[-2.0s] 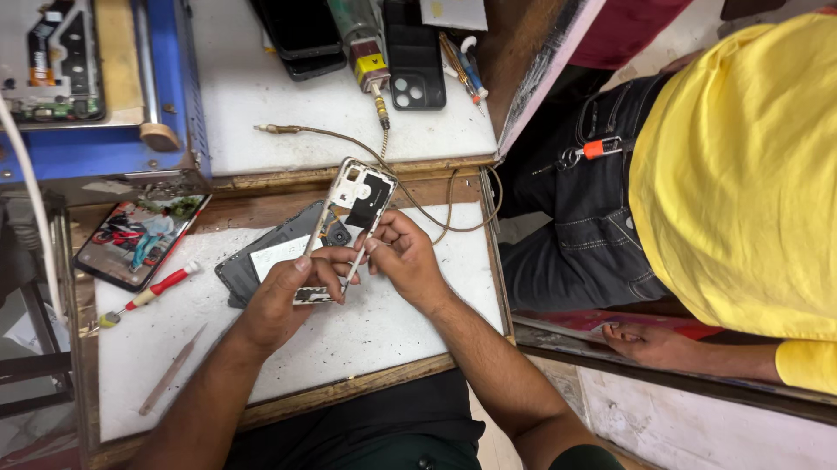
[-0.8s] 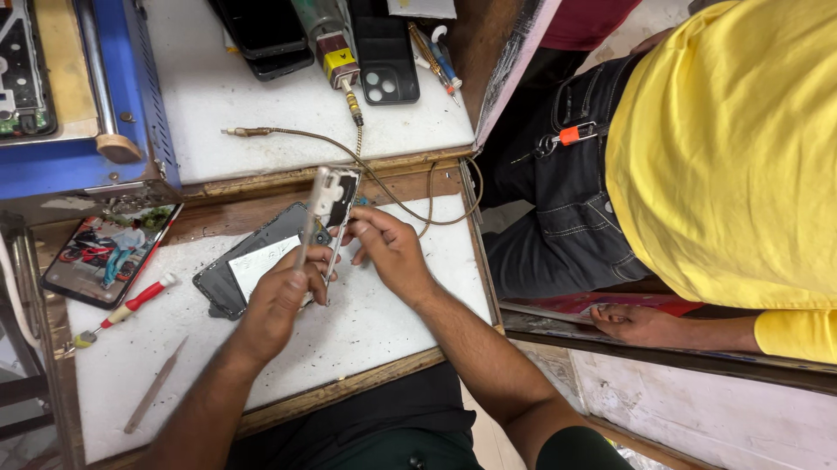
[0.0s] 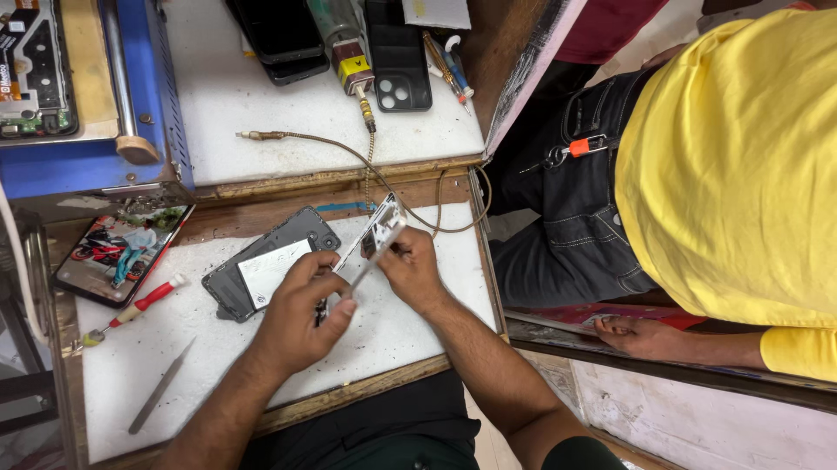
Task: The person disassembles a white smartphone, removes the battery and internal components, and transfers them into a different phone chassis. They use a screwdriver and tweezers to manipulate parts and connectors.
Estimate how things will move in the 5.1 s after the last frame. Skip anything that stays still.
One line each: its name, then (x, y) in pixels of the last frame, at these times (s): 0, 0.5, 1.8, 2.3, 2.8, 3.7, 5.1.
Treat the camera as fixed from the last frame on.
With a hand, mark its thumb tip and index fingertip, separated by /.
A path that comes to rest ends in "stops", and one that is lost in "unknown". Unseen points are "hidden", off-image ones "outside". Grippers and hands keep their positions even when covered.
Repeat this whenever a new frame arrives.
white phone mid-frame: (360, 257) (304, 233) (355, 249) (278, 223) (289, 226) (330, 236) (326, 236)
left hand: (355, 303)/(348, 295) (271, 264)/(318, 279) (338, 293)/(348, 274) (231, 263)/(287, 244) (256, 267)/(305, 245) (318, 306)/(341, 261) (325, 302)/(344, 257)
right hand: (369, 243)/(362, 247) (368, 252)/(368, 267) (374, 247)/(372, 252) (367, 290)/(373, 295) (333, 278)/(318, 267) (338, 262)/(319, 267) (338, 263)/(318, 269)

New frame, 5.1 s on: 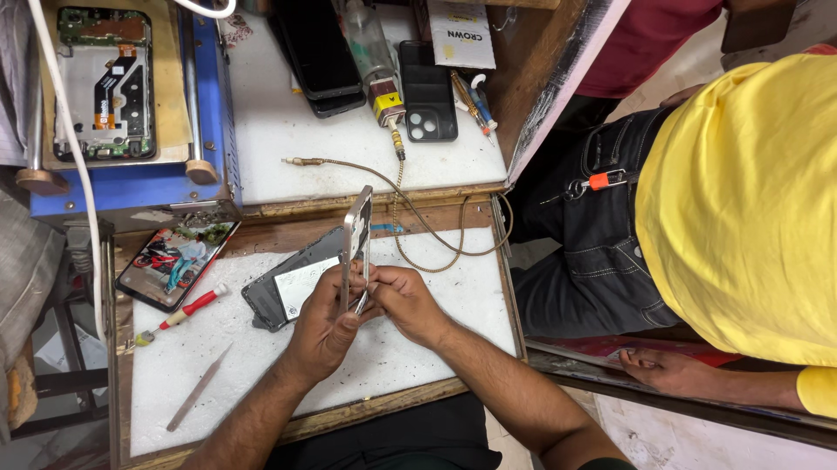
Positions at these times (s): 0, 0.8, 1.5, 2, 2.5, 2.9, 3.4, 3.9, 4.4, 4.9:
white phone mid-frame: (357, 253) (323, 235) (268, 224) (272, 229) (297, 242) (311, 243) (324, 245) stops
thin white adhesive strip: hidden hidden (319, 382) (428, 464) hidden hidden hidden hidden hidden hidden
left hand: (355, 312)/(372, 273) (341, 283)/(329, 246) (259, 270)/(271, 233) (257, 278)/(282, 238) (265, 281)/(310, 247) (299, 287)/(324, 244) (312, 287)/(333, 249) (309, 285)/(329, 248) (308, 285)/(331, 250) (312, 282)/(340, 253)
right hand: (366, 279)/(347, 284) (359, 314)/(358, 315) outside (460, 447)/(465, 444) (449, 380)/(434, 365) (344, 277)/(326, 282) (351, 273)/(332, 282) stops

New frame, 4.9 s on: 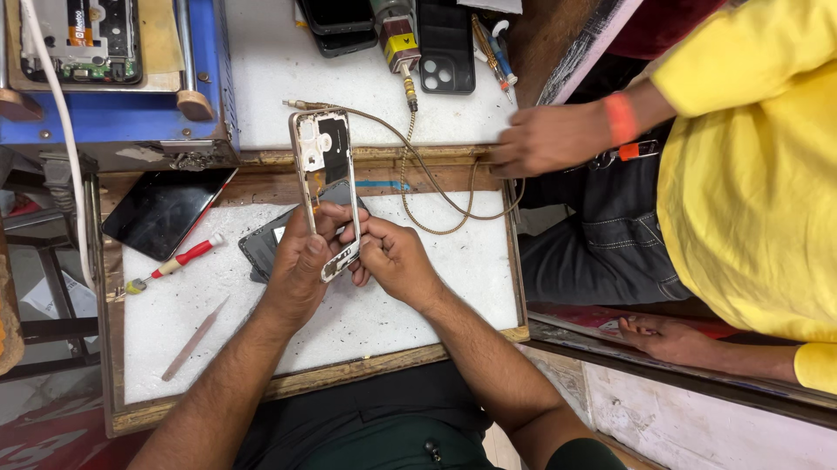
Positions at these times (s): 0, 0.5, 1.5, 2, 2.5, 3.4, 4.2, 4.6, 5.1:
white phone mid-frame: (327, 193) (327, 195) (326, 194) (315, 188) (354, 206) (272, 200) (272, 215) (263, 218) (265, 217)
left hand: (318, 235)/(347, 206) (323, 238)/(342, 204) (325, 248)/(339, 207) (325, 247)/(331, 205) (371, 261)/(348, 208) (323, 240)/(325, 206) (335, 246)/(339, 218) (332, 246)/(326, 216) (332, 243)/(327, 212)
right hand: (359, 234)/(339, 238) (357, 233)/(339, 239) (359, 235)/(337, 237) (358, 235)/(334, 227) (352, 242)/(355, 235) (343, 258)/(335, 211) (330, 268)/(317, 217) (330, 272)/(312, 215) (333, 268)/(318, 207)

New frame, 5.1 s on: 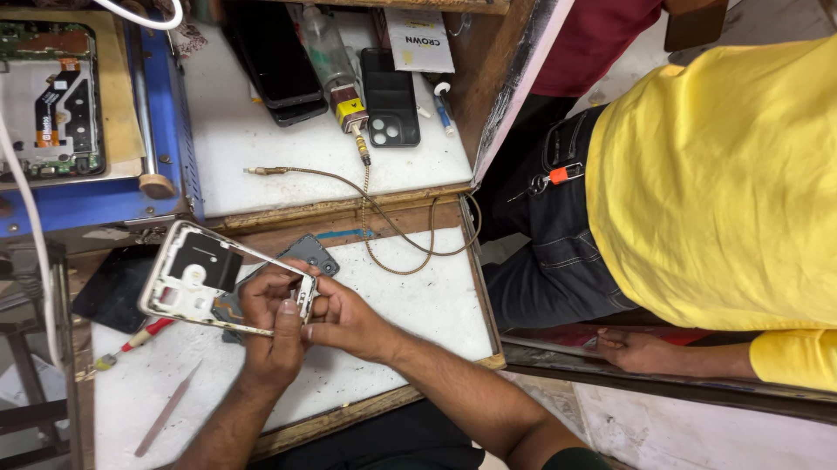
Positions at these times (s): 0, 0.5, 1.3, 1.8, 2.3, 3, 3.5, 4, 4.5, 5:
white phone mid-frame: (228, 279) (230, 278) (254, 283) (245, 276) (251, 278) (242, 277) (231, 279) (229, 277) (232, 282) (239, 280)
right hand: (298, 320)/(281, 263) (303, 322)/(284, 275) (302, 313)/(289, 262) (303, 299)/(288, 265) (306, 303)/(292, 280) (308, 301)/(297, 285) (302, 302)/(289, 276) (296, 299)/(282, 271) (305, 301)/(291, 265) (303, 315)/(295, 275)

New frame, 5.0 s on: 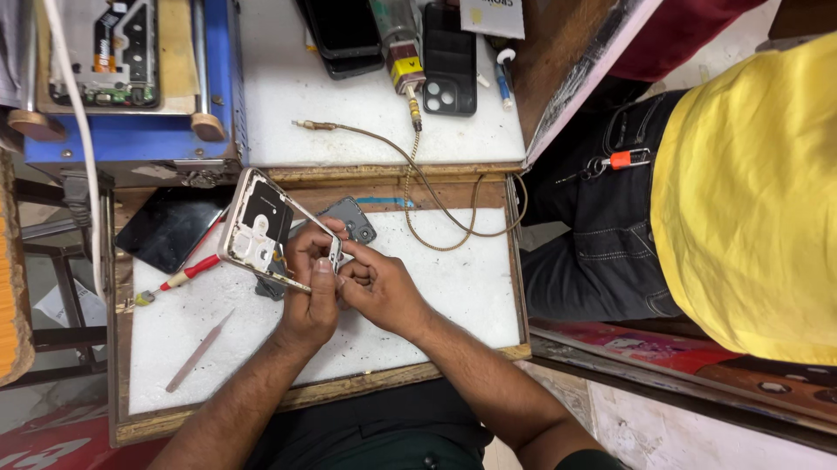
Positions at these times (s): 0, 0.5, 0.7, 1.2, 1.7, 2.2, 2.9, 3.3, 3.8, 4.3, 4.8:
white phone mid-frame: (280, 235) (274, 229) (272, 230) (264, 233) (260, 234) (265, 232) (284, 234) (275, 230) (269, 232) (270, 233) (258, 228)
left hand: (328, 255)/(330, 227) (325, 253)/(335, 231) (326, 253)/(336, 233) (323, 255)/(335, 234) (322, 258)/(334, 240) (324, 256)/(338, 238) (333, 253)/(347, 236) (330, 257)/(343, 240) (327, 257)/(340, 238) (328, 254)/(342, 238) (317, 249)/(332, 231)
right hand: (338, 279)/(334, 237) (337, 275)/(336, 239) (340, 273)/(337, 243) (339, 273)/(335, 241) (335, 278)/(335, 244) (337, 281)/(335, 253) (345, 271)/(339, 245) (343, 274)/(338, 248) (343, 273)/(337, 247) (345, 271)/(335, 242) (351, 257)/(334, 248)

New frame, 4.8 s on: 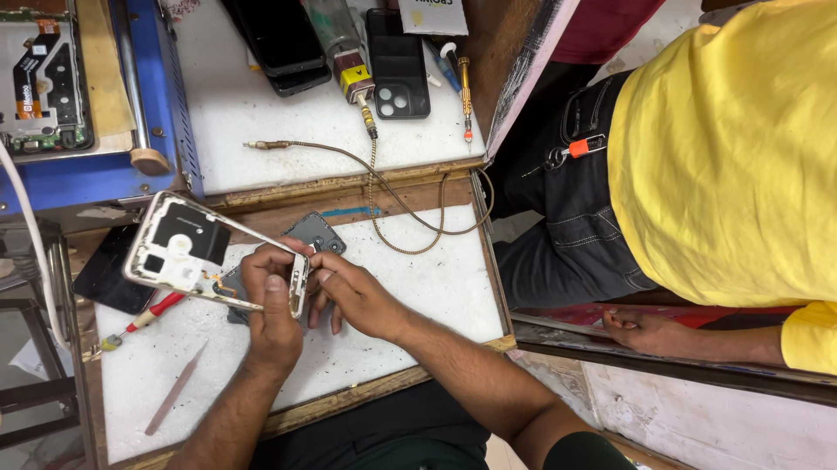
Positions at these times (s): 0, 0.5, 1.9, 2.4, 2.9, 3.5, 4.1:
white phone mid-frame: (217, 257) (324, 277) (244, 265) (224, 259) (272, 270) (266, 267) (256, 261)
left hand: (278, 271)/(293, 251) (333, 294)/(331, 263) (290, 293)/(303, 250) (286, 286)/(256, 227) (304, 293)/(301, 249) (306, 288)/(299, 247) (299, 286)/(298, 247)
right hand: (319, 273)/(302, 266) (318, 295)/(311, 295) (308, 297)/(295, 301) (308, 289)/(296, 297) (314, 288)/(304, 301) (316, 285)/(308, 302) (314, 281)/(307, 300)

